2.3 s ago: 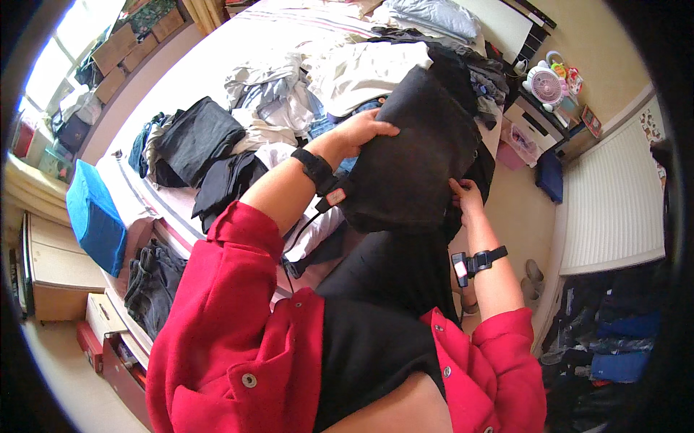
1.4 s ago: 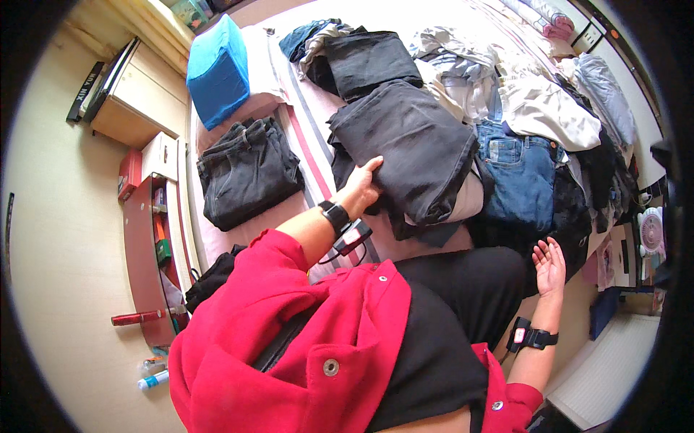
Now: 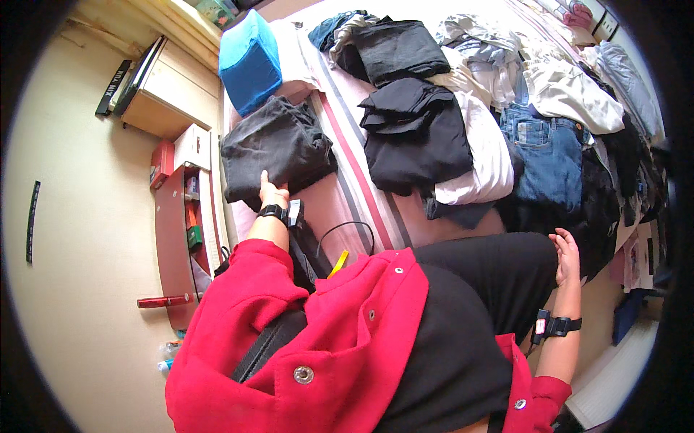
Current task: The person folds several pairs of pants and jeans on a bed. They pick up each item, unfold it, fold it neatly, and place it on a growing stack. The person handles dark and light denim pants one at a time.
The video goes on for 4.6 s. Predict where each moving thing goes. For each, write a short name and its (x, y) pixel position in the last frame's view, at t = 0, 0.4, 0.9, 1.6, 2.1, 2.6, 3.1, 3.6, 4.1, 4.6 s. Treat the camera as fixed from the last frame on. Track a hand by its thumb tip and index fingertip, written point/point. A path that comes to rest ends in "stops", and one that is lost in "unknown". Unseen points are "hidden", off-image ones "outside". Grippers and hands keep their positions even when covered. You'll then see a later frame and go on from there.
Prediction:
left hand: (262, 172)/(269, 174) (261, 168)/(269, 171) (270, 129)/(265, 129) (269, 144)/(253, 133) (266, 153)/(249, 139) (252, 199)/(269, 164) (250, 187)/(269, 166) (309, 126)/(289, 109) (368, 79)/(354, 62) (410, 71)/(416, 60)
right hand: (557, 235)/(556, 228) (556, 233)/(554, 226) (557, 237)/(555, 230) (560, 242)/(559, 237) (560, 242)/(558, 237) (560, 241)/(559, 234) (560, 246)/(560, 239) (558, 249)/(556, 244) (553, 249)/(551, 243) (548, 249)/(544, 245)

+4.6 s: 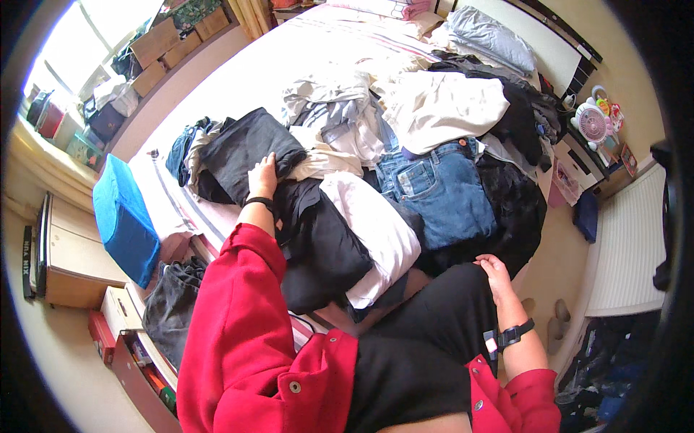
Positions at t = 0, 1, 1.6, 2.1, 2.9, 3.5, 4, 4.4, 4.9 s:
folded black denim jeans: (253, 152) (455, 219) (488, 264) (507, 283) (477, 273) (482, 279) (439, 289) (147, 278) (186, 303)
left hand: (270, 169)/(271, 154) (382, 243)/(399, 237) (426, 245)/(431, 251) (456, 297)/(461, 252) (422, 233)/(435, 253) (399, 257)/(425, 255) (357, 281)/(375, 272) (136, 337)/(139, 317) (168, 344)/(177, 338)
right hand: (482, 261)/(477, 259) (515, 238)/(504, 227) (545, 287)/(536, 261) (544, 303)/(547, 254) (524, 263)/(520, 250) (532, 277)/(520, 266) (508, 283)/(500, 253) (375, 334)/(356, 265) (422, 299)/(406, 273)

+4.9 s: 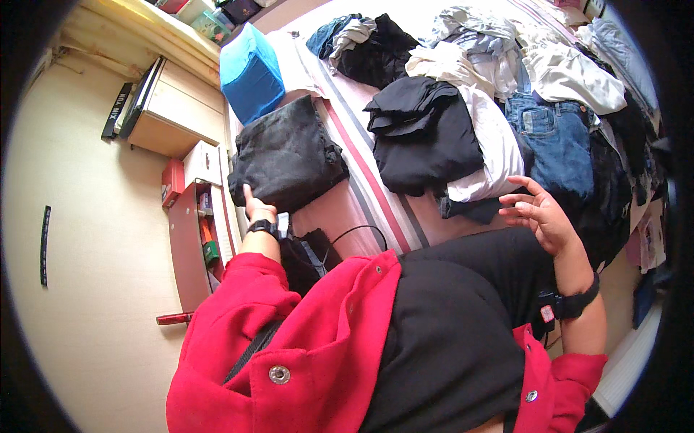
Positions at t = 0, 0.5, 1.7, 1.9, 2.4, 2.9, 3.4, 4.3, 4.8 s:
folded black denim jeans: (284, 154) (284, 157) (228, 140) (268, 156) (272, 159) (273, 156) (277, 158) (283, 157) (294, 155)
left hand: (245, 185)/(256, 186) (234, 169)/(249, 180) (263, 131)/(251, 120) (305, 148)/(300, 139) (240, 177)/(223, 179) (234, 178)/(240, 179) (241, 188)/(244, 182) (241, 158)/(224, 147) (282, 127)/(267, 119)
right hand: (517, 205)/(510, 180) (537, 199)/(534, 186) (532, 209)/(528, 192) (534, 208)/(531, 192) (532, 206)/(529, 191) (532, 207)/(530, 192) (535, 209)/(533, 194) (530, 206)/(528, 193) (531, 206)/(530, 193)

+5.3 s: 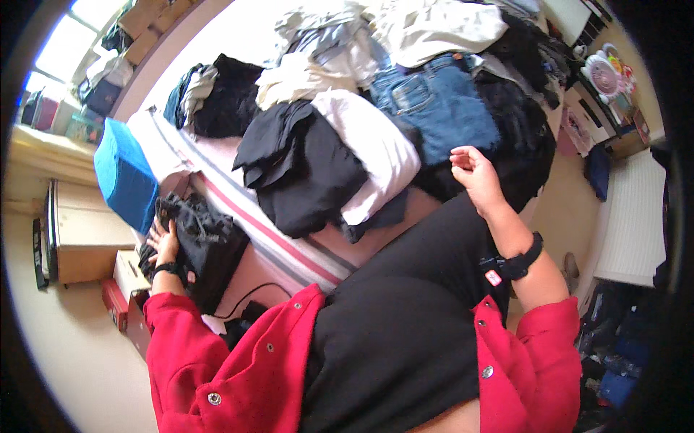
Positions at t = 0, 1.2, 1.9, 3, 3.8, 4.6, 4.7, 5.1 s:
blue denim jeans: (437, 110) (484, 164) (475, 198) (521, 160) (548, 186) (510, 207) (508, 194) (488, 196)
left hand: (172, 221)/(155, 219) (445, 163)/(451, 172) (458, 184)/(455, 157) (510, 202)/(511, 169) (431, 149)/(454, 151) (422, 160)/(419, 138) (417, 148)/(411, 123) (417, 166)/(410, 164)
right hand: (452, 169)/(452, 151) (552, 201)/(546, 184) (524, 246)/(521, 213) (526, 175)/(531, 156) (628, 238)/(624, 212) (590, 249)/(597, 226) (586, 246)/(591, 224) (569, 237)/(570, 218)

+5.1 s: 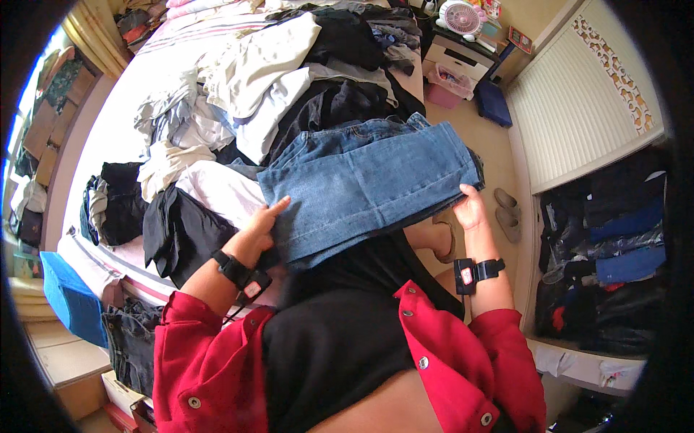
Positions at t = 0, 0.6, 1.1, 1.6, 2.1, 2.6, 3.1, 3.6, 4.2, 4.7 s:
blue denim jeans: (367, 189) (294, 209) (293, 208) (303, 212) (294, 217) (345, 195) (357, 217) (356, 215) (296, 225) (306, 222)
left hand: (284, 198)/(281, 198) (201, 208)/(200, 198) (197, 210)/(197, 200) (195, 187)/(201, 174) (178, 192)/(183, 175) (370, 166)/(371, 142) (332, 247)/(346, 210) (347, 297)/(357, 239) (225, 271)/(227, 268) (307, 283)/(313, 255)
right hand: (462, 186)/(458, 167) (429, 216)/(401, 210) (367, 166)/(367, 173) (416, 188)/(407, 193) (379, 184)/(395, 160) (332, 252)/(322, 217) (320, 255)/(311, 225) (387, 217)/(370, 203) (378, 238)/(390, 196) (384, 234)/(394, 212)

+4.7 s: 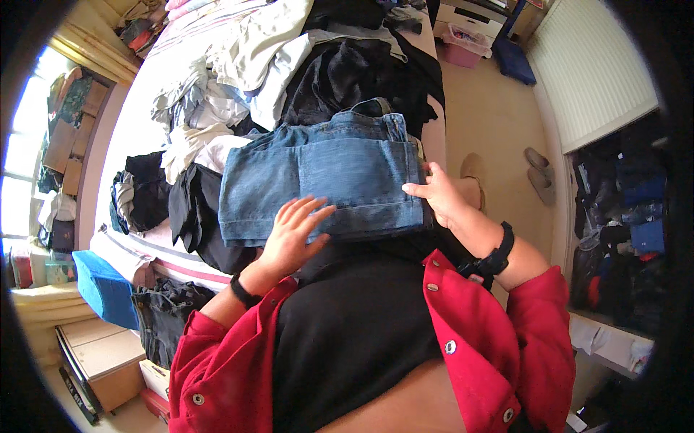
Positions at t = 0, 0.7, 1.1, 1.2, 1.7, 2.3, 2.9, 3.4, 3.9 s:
blue denim jeans: (323, 181) (289, 178) (288, 176) (303, 188) (308, 188) (298, 190) (285, 192) (348, 146) (367, 162)
left hand: (326, 241)/(329, 211) (334, 266)/(344, 240) (231, 205)/(213, 189) (243, 213)/(225, 195) (251, 220)/(233, 201) (217, 245)/(221, 252) (178, 208)/(185, 196) (377, 137)/(381, 105) (383, 180)/(392, 143)
right hand: (403, 186)/(414, 164) (293, 96)/(287, 99) (358, 159)/(340, 147) (369, 179)/(362, 165) (385, 170)/(389, 132) unknown

